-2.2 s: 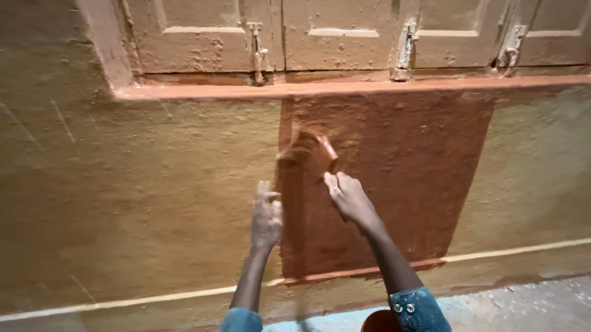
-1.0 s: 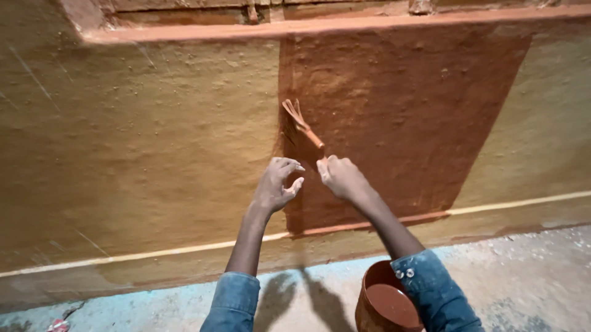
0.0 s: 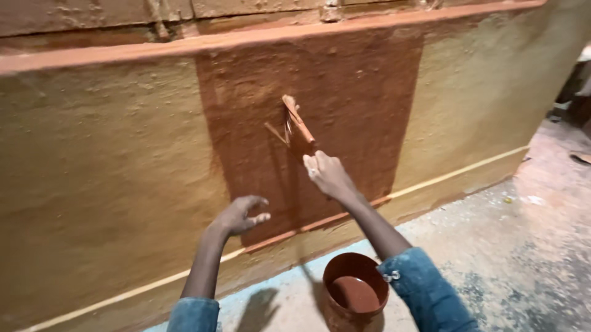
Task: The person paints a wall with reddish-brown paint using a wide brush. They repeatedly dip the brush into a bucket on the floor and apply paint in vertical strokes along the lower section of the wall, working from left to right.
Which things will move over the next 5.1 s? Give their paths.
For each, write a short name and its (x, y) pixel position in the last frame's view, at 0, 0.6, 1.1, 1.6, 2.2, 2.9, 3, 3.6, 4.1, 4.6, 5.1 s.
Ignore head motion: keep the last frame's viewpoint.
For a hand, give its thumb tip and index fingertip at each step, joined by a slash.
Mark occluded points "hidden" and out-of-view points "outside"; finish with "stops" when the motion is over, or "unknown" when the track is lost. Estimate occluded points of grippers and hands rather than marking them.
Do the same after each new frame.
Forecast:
wide paint brush: (304, 132) (420, 86) (379, 111) (434, 95) (509, 44) (418, 269) (411, 272) (383, 271) (377, 273) (404, 266) (433, 258)
left hand: (268, 218)/(265, 204) (285, 184)/(289, 149) (335, 164)/(319, 107) (351, 179)/(341, 122) (328, 293)/(344, 237) (349, 318)/(337, 268) (366, 303)/(348, 264) (358, 311)/(351, 293) (357, 301)/(350, 282) stops
right hand: (305, 158)/(311, 164) (409, 100)/(402, 120) (394, 116)/(384, 132) (439, 105)/(422, 119) (497, 76)/(494, 88) (447, 269)/(446, 265) (442, 273)/(440, 264) (404, 264)/(407, 264) (394, 268)/(393, 259) (439, 255)/(423, 248) (466, 252)/(454, 241)

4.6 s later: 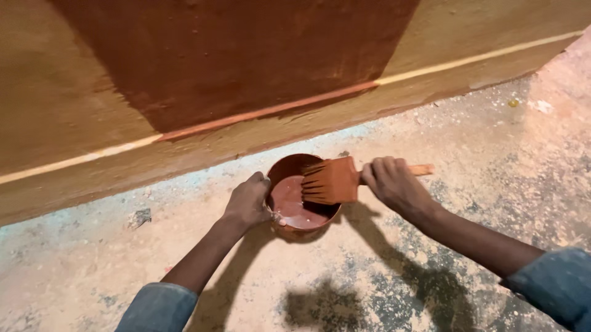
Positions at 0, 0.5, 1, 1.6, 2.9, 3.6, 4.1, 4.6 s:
wide paint brush: (344, 180) (381, 179) (371, 169) (369, 195) outside outside outside outside
left hand: (271, 213)/(268, 192) (273, 215)/(267, 192) (278, 218)/(269, 188) (274, 217)/(265, 177) outside outside outside outside
right hand: (391, 172)/(375, 161) (427, 178)/(417, 162) (412, 181)/(424, 179) (399, 189)/(413, 207) outside outside outside outside

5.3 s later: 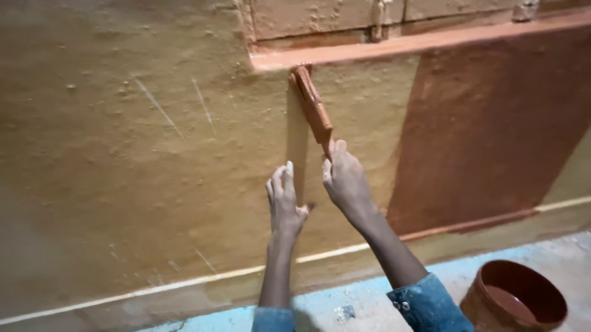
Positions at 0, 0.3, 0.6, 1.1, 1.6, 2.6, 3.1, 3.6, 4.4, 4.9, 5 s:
wide paint brush: (319, 122) (319, 154) (328, 182) (315, 231) (320, 266) (401, 248) (409, 262) (358, 263) (342, 256) (343, 264) (353, 260)
left hand: (311, 206)/(288, 164) (316, 206)/(291, 170) (294, 212)/(293, 180) (298, 217)/(306, 202) (306, 248)/(311, 235) (327, 262)/(330, 252) (309, 266)/(312, 246) (296, 275)/(303, 261) (300, 277)/(306, 261) (298, 289)/(298, 269) (303, 289)/(303, 267)
right hand: (326, 159)/(334, 154) (328, 190)/(338, 186) (340, 217)/(346, 211) (341, 267)/(338, 262) (345, 292)/(341, 286) (423, 259)/(422, 262) (433, 273)/(436, 271) (382, 272)/(381, 261) (364, 269)/(364, 258) (349, 268)/(341, 259) (362, 267)/(360, 263)

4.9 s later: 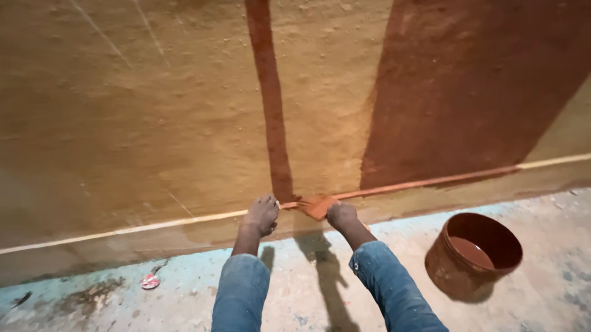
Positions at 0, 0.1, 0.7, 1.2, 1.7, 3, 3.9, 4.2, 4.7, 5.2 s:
wide paint brush: (319, 207) (329, 205) (379, 198) (308, 215) (319, 216) (325, 208) (290, 228) (317, 217) (383, 199) (345, 205)
left hand: (273, 226)/(274, 209) (278, 226)/(279, 207) (284, 224)/(285, 207) (279, 212)/(290, 190) (276, 216)/(293, 180) (281, 197)/(299, 168) (279, 196)/(293, 171) (283, 203)/(292, 174) (291, 196)/(308, 172) (292, 194)/(312, 175)
right hand: (324, 211)/(318, 203) (337, 210)/(337, 208) (374, 214)/(372, 199) (303, 224)/(301, 215) (313, 219)/(304, 208) (313, 203)/(319, 192) (300, 247)/(303, 243) (321, 233)/(326, 229) (370, 208)/(376, 204) (340, 226)/(343, 224)

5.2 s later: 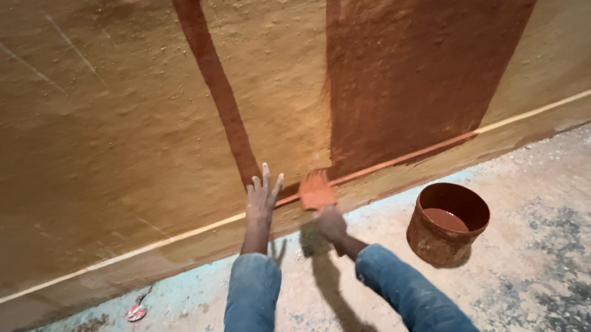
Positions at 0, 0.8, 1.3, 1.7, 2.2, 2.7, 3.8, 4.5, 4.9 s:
wide paint brush: (319, 195) (281, 208) (367, 176) (330, 183) (268, 202) (299, 185) (268, 220) (357, 173) (353, 178)
left hand: (263, 193)/(281, 170) (250, 201)/(263, 172) (266, 199)/(283, 173) (282, 197)/(293, 181) (251, 193)/(257, 176) (258, 191)/(263, 175) (230, 204)/(225, 182) (251, 201)/(255, 170) (254, 194)/(262, 170)
right hand: (317, 216)/(320, 214) (280, 222)/(284, 215) (357, 192)/(361, 195) (324, 205)/(327, 205) (256, 221)/(262, 213) (305, 202)/(308, 203) (279, 237)/(285, 236) (357, 194)/(359, 180) (349, 191)/(347, 175)

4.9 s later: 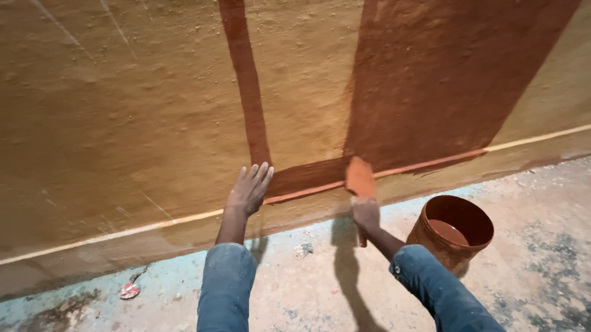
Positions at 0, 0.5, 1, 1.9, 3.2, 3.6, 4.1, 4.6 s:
wide paint brush: (361, 182) (278, 214) (357, 178) (277, 204) (284, 195) (293, 190) (307, 173) (328, 168)
left hand: (261, 190)/(271, 166) (235, 195)/(255, 170) (251, 188)/(271, 165) (240, 177)/(254, 155) (224, 186)/(247, 153) (237, 180)/(260, 155) (230, 187)/(254, 153) (239, 183)/(265, 155)
right hand: (356, 195)/(355, 179) (289, 231)/(294, 229) (356, 210)/(352, 196) (286, 223)/(291, 219) (291, 220)/(296, 214) (302, 211)/(306, 208) (307, 191)/(316, 193) (330, 189)/(337, 189)

